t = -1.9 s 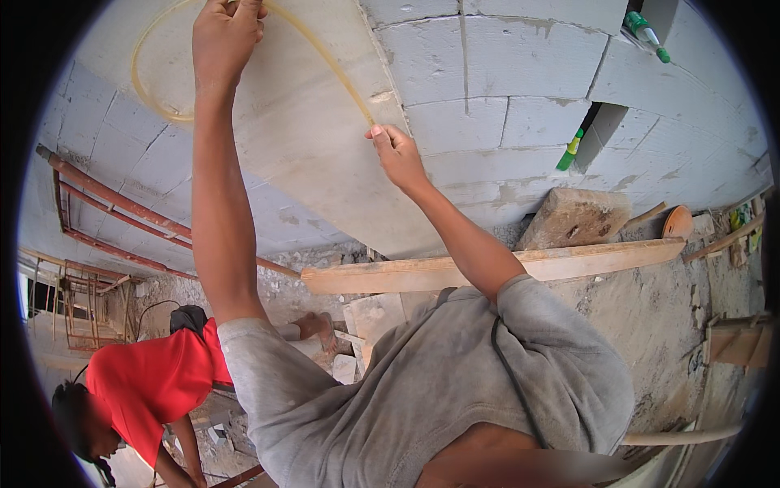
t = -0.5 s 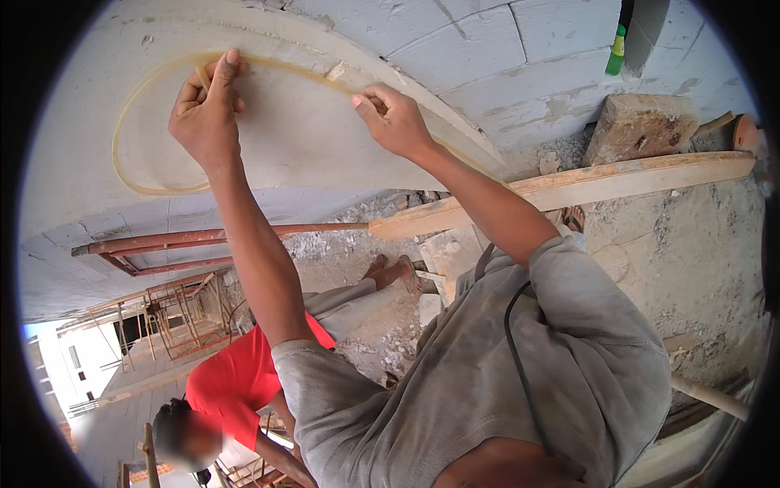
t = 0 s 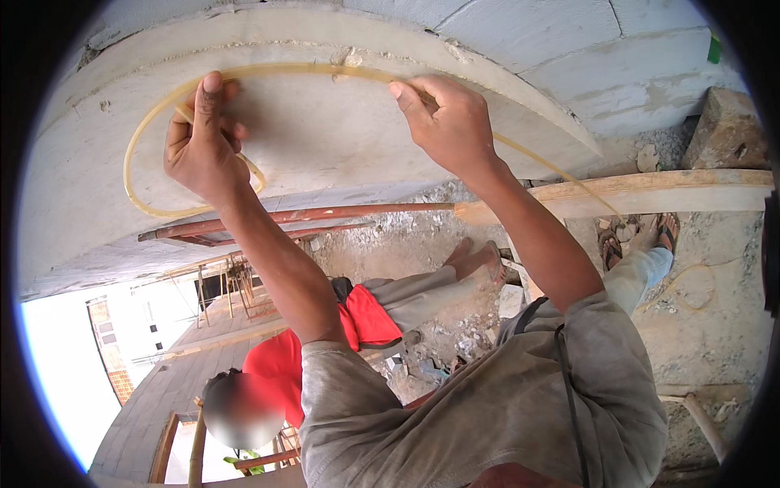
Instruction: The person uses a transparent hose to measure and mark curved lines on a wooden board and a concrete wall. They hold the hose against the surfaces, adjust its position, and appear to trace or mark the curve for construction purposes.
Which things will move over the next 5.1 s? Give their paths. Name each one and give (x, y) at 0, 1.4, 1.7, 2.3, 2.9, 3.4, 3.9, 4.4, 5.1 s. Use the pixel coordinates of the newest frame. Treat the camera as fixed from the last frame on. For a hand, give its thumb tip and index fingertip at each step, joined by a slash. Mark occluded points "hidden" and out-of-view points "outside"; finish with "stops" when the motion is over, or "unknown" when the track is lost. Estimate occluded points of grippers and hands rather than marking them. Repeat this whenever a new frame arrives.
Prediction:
left hand: (207, 74)/(213, 86) (202, 77)/(205, 87) (203, 77)/(206, 87) (205, 76)/(204, 88) (192, 70)/(199, 89) (192, 73)/(198, 87) (187, 80)/(193, 92) stops
right hand: (392, 93)/(403, 89) (421, 101)/(428, 98) (423, 102)/(432, 98) (424, 104)/(435, 101) (418, 106)/(429, 102) (421, 101)/(431, 103) stops

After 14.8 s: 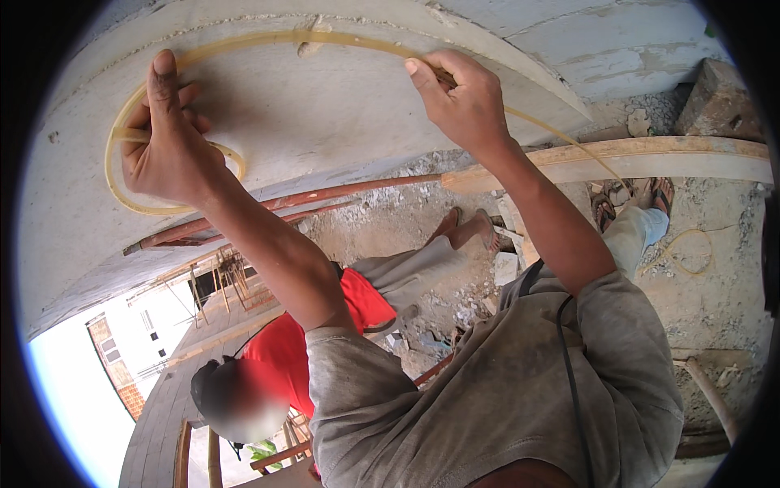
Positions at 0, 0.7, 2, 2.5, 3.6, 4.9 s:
yellowish transparent hose: (268, 37) (259, 43) (261, 42) (260, 43) (253, 47) (252, 48)
left hand: (163, 55)/(170, 81) (149, 66)/(160, 78) (151, 70)/(150, 92) (148, 72)/(151, 90) (139, 80)/(149, 97) (138, 81)/(150, 97)
right hand: (406, 68)/(421, 70) (398, 68)/(415, 69) (394, 74)/(409, 71) stops

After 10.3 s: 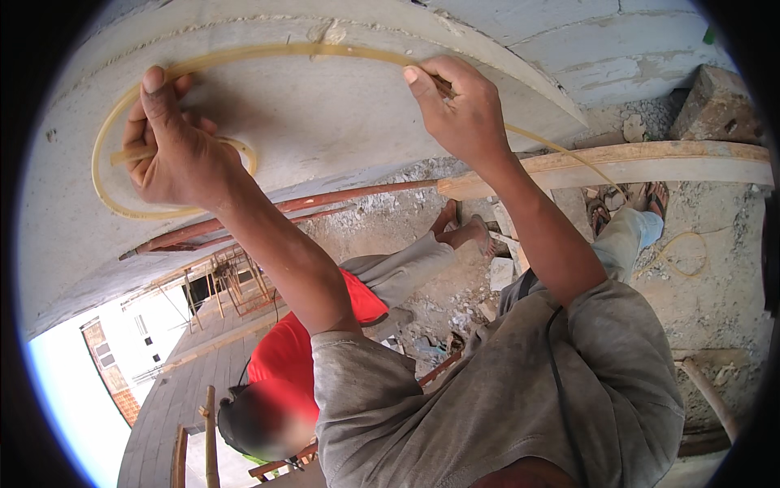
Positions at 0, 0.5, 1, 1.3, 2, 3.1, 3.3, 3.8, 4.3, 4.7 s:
yellowish transparent hose: (262, 50) (266, 52) (263, 53) (260, 52) (262, 50) (263, 48) (265, 48) (267, 42) (181, 68) (279, 155)
left hand: (149, 72)/(160, 89) (149, 71)/(154, 96) (149, 69)/(159, 88) (151, 70)/(163, 82) (151, 69)/(163, 83) (158, 66)/(164, 80) (156, 66)/(164, 80) (163, 63)/(167, 85) (135, 170)/(186, 125) (404, 188)/(425, 199)
right hand: (408, 74)/(416, 79) (406, 76)/(414, 76) (407, 74)/(418, 79) (407, 74)/(420, 81) (409, 74)/(420, 77) (409, 74)/(419, 75) (409, 74)/(420, 76) (413, 72)/(424, 77) (424, 66)/(437, 77) (430, 55)/(444, 72)

